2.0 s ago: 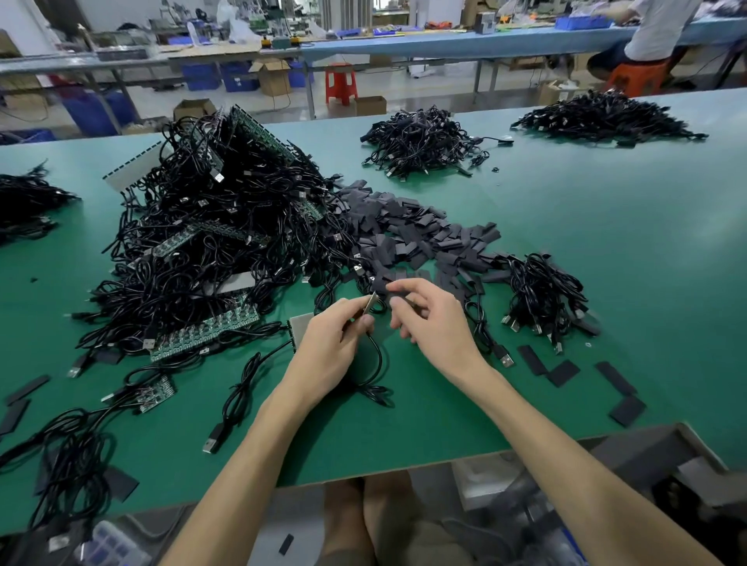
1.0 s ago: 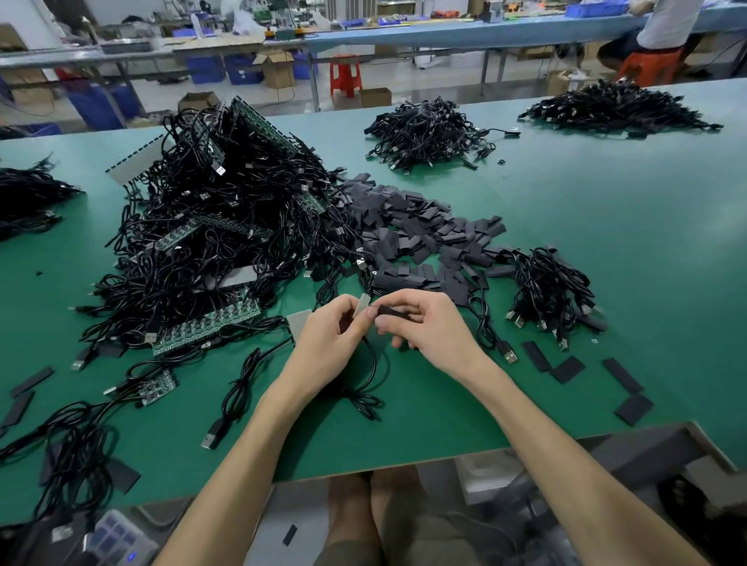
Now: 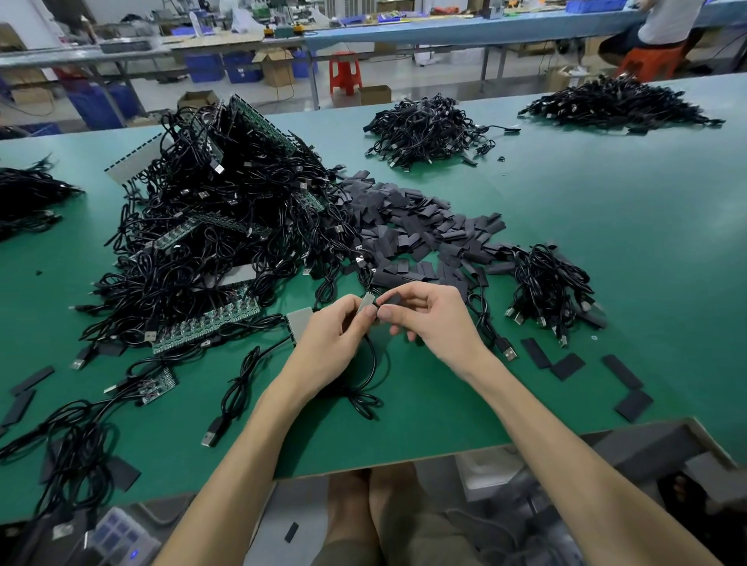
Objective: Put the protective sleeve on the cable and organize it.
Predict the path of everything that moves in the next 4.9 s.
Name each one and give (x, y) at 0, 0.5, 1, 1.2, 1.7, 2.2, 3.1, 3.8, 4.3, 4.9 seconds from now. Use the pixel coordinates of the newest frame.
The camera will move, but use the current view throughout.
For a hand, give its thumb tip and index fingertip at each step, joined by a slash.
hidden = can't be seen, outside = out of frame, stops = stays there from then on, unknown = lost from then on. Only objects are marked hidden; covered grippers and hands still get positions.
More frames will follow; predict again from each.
flat dark gray protective sleeve: (390, 303) (403, 291) (402, 291) (398, 293) (394, 298) (406, 290) (393, 298) stops
left hand: (371, 304)/(369, 328) (370, 311)/(381, 330) (365, 311)/(385, 327) (366, 312)/(386, 329) (361, 310)/(370, 337) (388, 327)/(384, 319) (370, 307)/(375, 317) (374, 319)/(375, 321) (371, 321)/(376, 320) (375, 316)/(376, 320)
right hand: (379, 311)/(380, 303) (393, 296)/(391, 295) (393, 298)/(391, 295) (388, 302)/(387, 297) (387, 307)/(383, 302) (395, 293)/(395, 295) (387, 298)/(385, 303) (384, 309)/(380, 309) (382, 311)/(380, 311) (388, 301)/(381, 307)

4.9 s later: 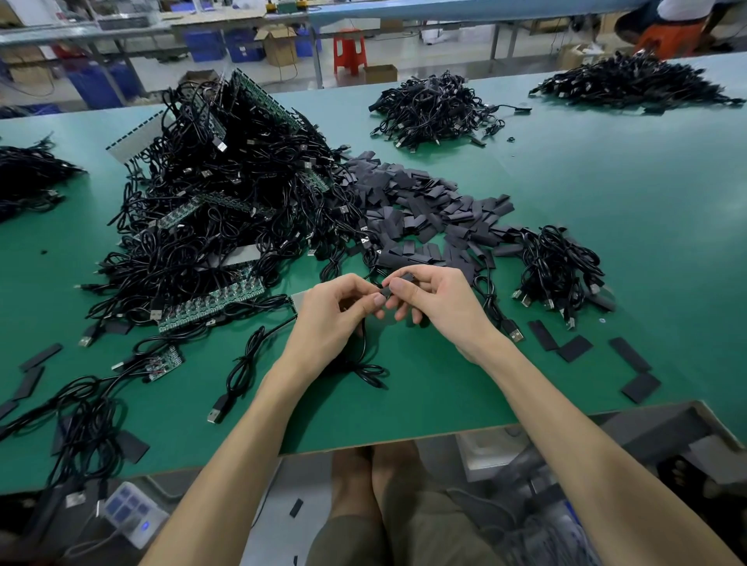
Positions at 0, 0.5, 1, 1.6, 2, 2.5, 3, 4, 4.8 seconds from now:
bundled black USB cable with small board: (364, 366) (363, 366) (364, 367) (394, 296) (585, 232) (592, 250) stops
flat dark gray protective sleeve: (399, 284) (399, 283) (400, 282) (403, 262) (513, 175) (528, 221) stops
left hand: (381, 297)/(381, 301) (380, 297)/(381, 304) (381, 296)/(383, 301) (397, 270)/(400, 288) (527, 193)/(528, 199) (395, 279)/(403, 267) (381, 258)/(387, 259) (391, 268)/(394, 253) (395, 267)/(406, 272)
right hand: (393, 282)/(387, 288) (393, 283)/(385, 287) (394, 282)/(386, 285) (435, 250)/(414, 255) (421, 285)/(413, 269) (455, 254)/(453, 244) (468, 288)/(471, 250) (427, 277)/(432, 250) (409, 273)/(404, 268)

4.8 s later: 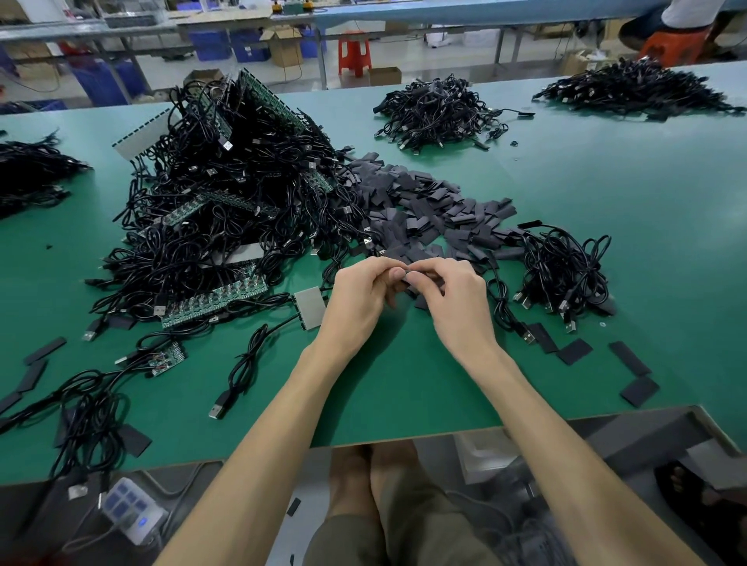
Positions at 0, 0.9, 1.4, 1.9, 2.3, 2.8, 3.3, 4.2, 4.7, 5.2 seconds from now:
gray-backed circuit board panel with attached cables: (310, 307) (379, 296) (383, 304) (387, 304) (390, 310) (385, 315) (392, 312) hidden hidden hidden
bundled black USB cable with small board: hidden hidden hidden hidden hidden (389, 262) (419, 295) (366, 247) (361, 292) (384, 297)
left hand: (397, 268)/(408, 274) (363, 299)/(366, 297) (363, 297)/(369, 290) (375, 300)/(373, 299) (378, 303)/(377, 302) (400, 251)/(403, 246) (404, 317)/(411, 289) (371, 261)/(358, 229) (360, 306)/(369, 283) (382, 295)/(385, 294)
right hand: (411, 274)/(406, 269) (379, 297)/(385, 289) (385, 300)/(395, 299) (382, 298)/(398, 300) (387, 296)/(402, 300) (387, 274)/(384, 301) (420, 259)/(411, 269) (417, 260)/(404, 260) (420, 265)/(421, 256) (393, 289)/(404, 271)

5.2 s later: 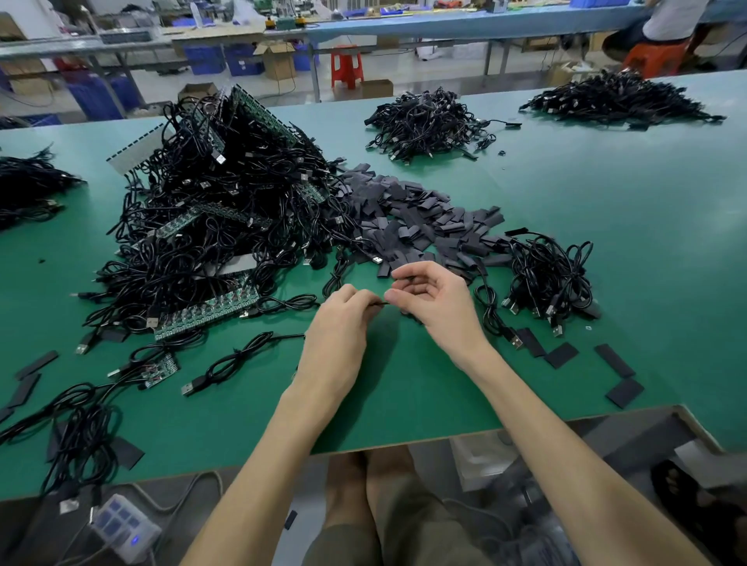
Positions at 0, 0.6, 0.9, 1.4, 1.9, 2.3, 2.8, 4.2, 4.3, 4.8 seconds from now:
bundled black USB cable with small board: (376, 305) (374, 299) (360, 306) (346, 300) (345, 302) (343, 304) (340, 307) (362, 300) (358, 296) (350, 297)
flat dark gray protective sleeve: hidden hidden hidden (411, 277) (403, 271) (402, 278) (400, 276) (402, 281) (402, 282) (393, 286)
left hand: (374, 304)/(377, 302) (379, 304)/(389, 276) (379, 296)/(382, 298) (364, 287)/(369, 294) (365, 287)/(370, 295) (357, 288)/(358, 298) (355, 287)/(358, 299) (373, 299)/(376, 284) (363, 295)/(370, 284) (349, 297)/(364, 287)
right hand: (385, 297)/(395, 279) (392, 296)/(398, 285) (389, 300)/(396, 286) (417, 274)/(406, 271) (412, 281)/(400, 258) (403, 287)/(392, 271) (407, 277)/(403, 272) (403, 282)/(400, 279) (401, 284)/(398, 280) (393, 289)/(386, 284)

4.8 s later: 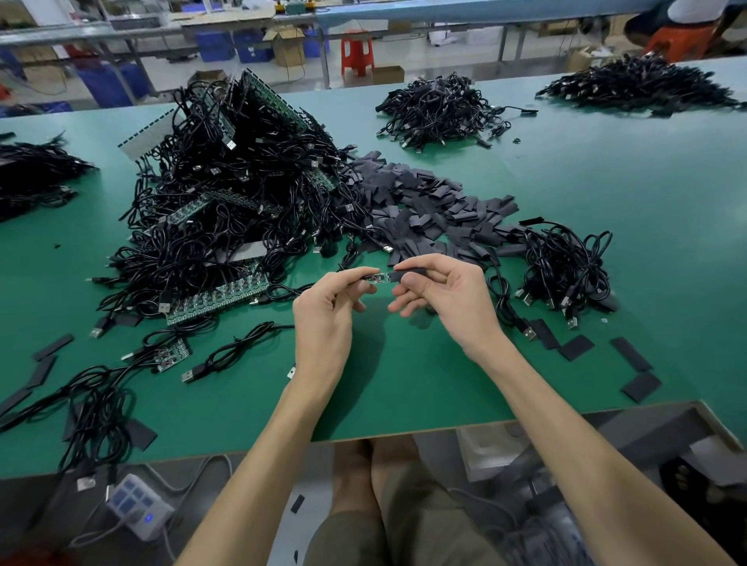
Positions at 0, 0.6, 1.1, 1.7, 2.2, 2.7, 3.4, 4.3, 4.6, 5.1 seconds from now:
bundled black USB cable with small board: (361, 285) (355, 297) (352, 301) (353, 302) (352, 302) (353, 301) (354, 301) (359, 301) stops
flat dark gray protective sleeve: (405, 274) (406, 276) (404, 284) (405, 287) (404, 288) (405, 289) (405, 289) (404, 289) (403, 292) (409, 280)
left hand: (360, 284)/(375, 274) (376, 286)/(386, 271) (376, 288)/(385, 282) (376, 295)/(384, 289) (370, 300)/(383, 285) (373, 297)/(383, 286) (367, 299)/(383, 287) (369, 297)/(380, 289) (356, 305)/(379, 291) (379, 292)/(384, 285)
right hand: (404, 277)/(397, 271) (402, 275)/(396, 274) (393, 285)/(388, 289) (390, 292)/(386, 297) (391, 295)/(388, 294) (389, 295)/(388, 292) (390, 296)/(389, 290) (390, 297)/(388, 289) (388, 301)/(386, 295) (395, 284)/(394, 274)

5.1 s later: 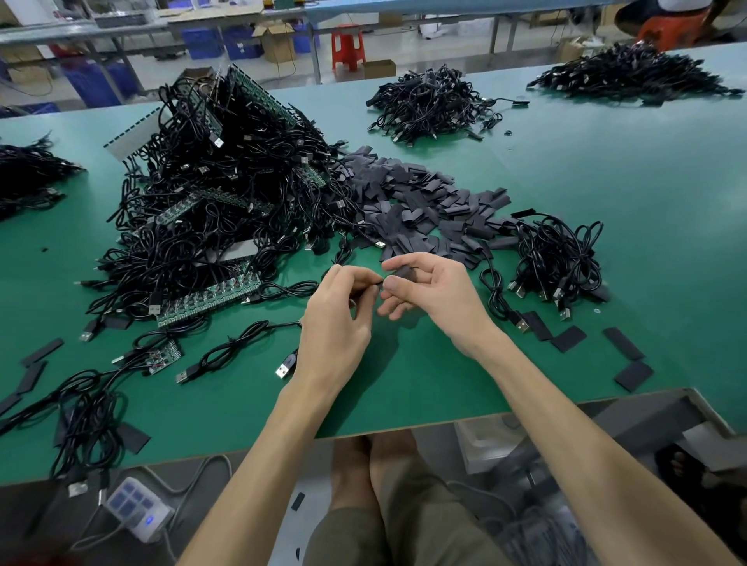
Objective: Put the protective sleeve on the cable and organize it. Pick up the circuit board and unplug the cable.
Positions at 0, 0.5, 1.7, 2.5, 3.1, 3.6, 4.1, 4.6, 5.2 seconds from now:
gray-backed circuit board panel with attached cables: hidden (310, 321) (310, 321) (310, 321) (332, 316) (351, 313) (375, 296) (380, 287) (383, 297)
bundled black USB cable with small board: (355, 301) (359, 300) (368, 299) (535, 230) (541, 243) stops
flat dark gray protective sleeve: (400, 275) (402, 267) (419, 254) (519, 146) (522, 207) stops
left hand: (371, 288)/(375, 281) (375, 282)/(385, 262) (379, 280)/(380, 272) (535, 196)/(532, 209) (384, 274)/(378, 252) (358, 313)/(346, 301) (375, 289)/(370, 287) (377, 285)/(373, 281) (374, 299)/(369, 297)
right hand: (387, 280)/(385, 269) (394, 275)/(382, 274) (417, 255)/(401, 256) (436, 259)/(421, 249) (424, 252)/(406, 251) (398, 272)/(389, 270) (384, 292)/(385, 288) (382, 287)/(387, 279) (382, 295)/(386, 288)

